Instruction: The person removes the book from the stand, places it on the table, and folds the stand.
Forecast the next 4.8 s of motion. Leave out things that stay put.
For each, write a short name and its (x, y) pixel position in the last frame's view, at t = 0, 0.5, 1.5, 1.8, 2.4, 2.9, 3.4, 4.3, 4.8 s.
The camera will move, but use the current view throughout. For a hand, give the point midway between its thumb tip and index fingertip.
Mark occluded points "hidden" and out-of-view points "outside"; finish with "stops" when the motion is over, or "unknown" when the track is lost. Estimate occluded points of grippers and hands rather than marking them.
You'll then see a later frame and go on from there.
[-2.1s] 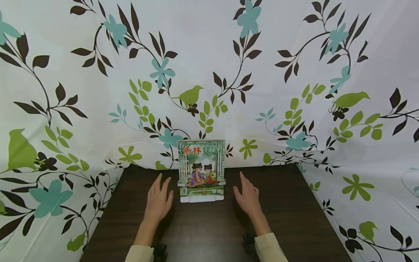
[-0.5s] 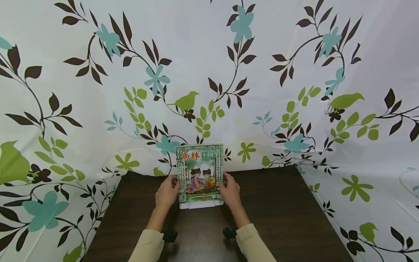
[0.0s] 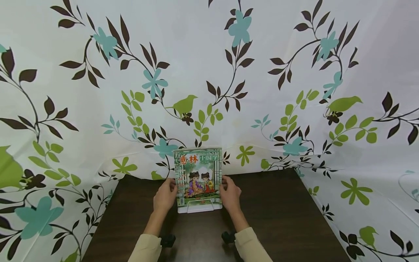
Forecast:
green illustrated book: (198, 177) (198, 177) (199, 175) (199, 174) (200, 170) (199, 168) (200, 164) (202, 158) (205, 156)
left hand: (173, 186) (172, 186) (173, 184) (173, 183) (172, 178) (172, 175) (172, 171) (173, 166) (176, 163)
right hand: (219, 183) (219, 182) (221, 180) (221, 179) (221, 175) (220, 171) (221, 168) (223, 165) (226, 164)

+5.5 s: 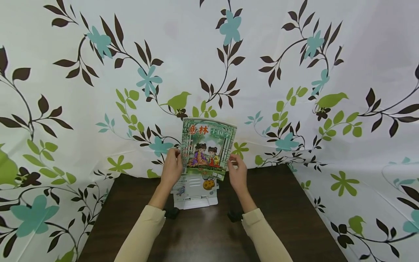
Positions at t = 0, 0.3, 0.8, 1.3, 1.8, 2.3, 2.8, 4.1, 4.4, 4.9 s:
green illustrated book: (207, 149) (211, 149) (218, 148) (227, 149) (234, 153) (241, 155) (246, 160) (249, 178) (248, 181) (247, 185)
left hand: (177, 154) (182, 153) (189, 152) (197, 151) (205, 153) (212, 156) (218, 158) (225, 173) (226, 175) (228, 178)
right hand: (226, 159) (231, 159) (238, 160) (245, 162) (253, 166) (260, 169) (265, 173) (268, 187) (268, 189) (266, 192)

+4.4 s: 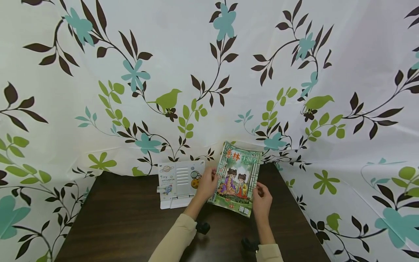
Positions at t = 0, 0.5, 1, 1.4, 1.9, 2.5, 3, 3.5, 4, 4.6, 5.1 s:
green illustrated book: (237, 180) (236, 184) (235, 188) (235, 190) (235, 191) (235, 194) (234, 195) stops
left hand: (215, 174) (217, 177) (217, 182) (218, 184) (217, 185) (217, 186) (216, 189) (216, 190) (214, 192) (215, 195) (213, 197)
right hand: (256, 188) (254, 191) (253, 192) (252, 194) (252, 194) (252, 195) (251, 195) (253, 196) (256, 199) (256, 202) (255, 203)

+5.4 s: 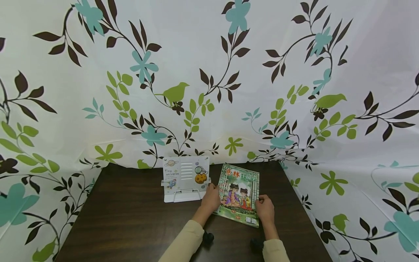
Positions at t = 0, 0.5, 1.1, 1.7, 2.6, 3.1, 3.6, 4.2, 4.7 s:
left hand: (217, 193) (218, 194) (205, 175) (173, 162) (166, 160) stops
right hand: (259, 201) (259, 199) (240, 192) (212, 193) (199, 203) (197, 207) (196, 208) (195, 208) (195, 205)

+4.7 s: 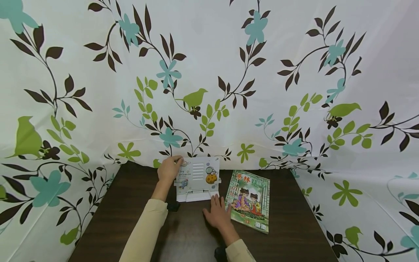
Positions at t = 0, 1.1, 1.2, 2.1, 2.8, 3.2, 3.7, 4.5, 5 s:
left hand: (179, 159) (176, 163) (175, 163) (173, 165) (174, 168) (172, 168) (172, 170) (173, 174) (174, 175)
right hand: (207, 205) (207, 200) (207, 200) (208, 194) (207, 192) (207, 188) (206, 187) (204, 185) (204, 184)

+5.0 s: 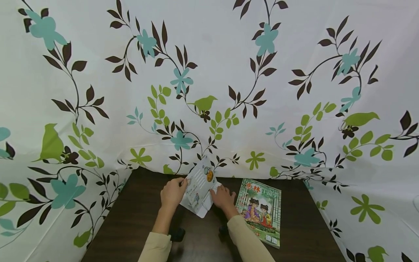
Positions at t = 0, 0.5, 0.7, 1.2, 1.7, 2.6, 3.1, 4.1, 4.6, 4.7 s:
left hand: (183, 181) (185, 183) (185, 184) (187, 186) (188, 193) (191, 194) (191, 195) (194, 196) stops
right hand: (213, 191) (212, 190) (212, 190) (211, 189) (211, 188) (212, 186) (208, 183) (191, 187) stops

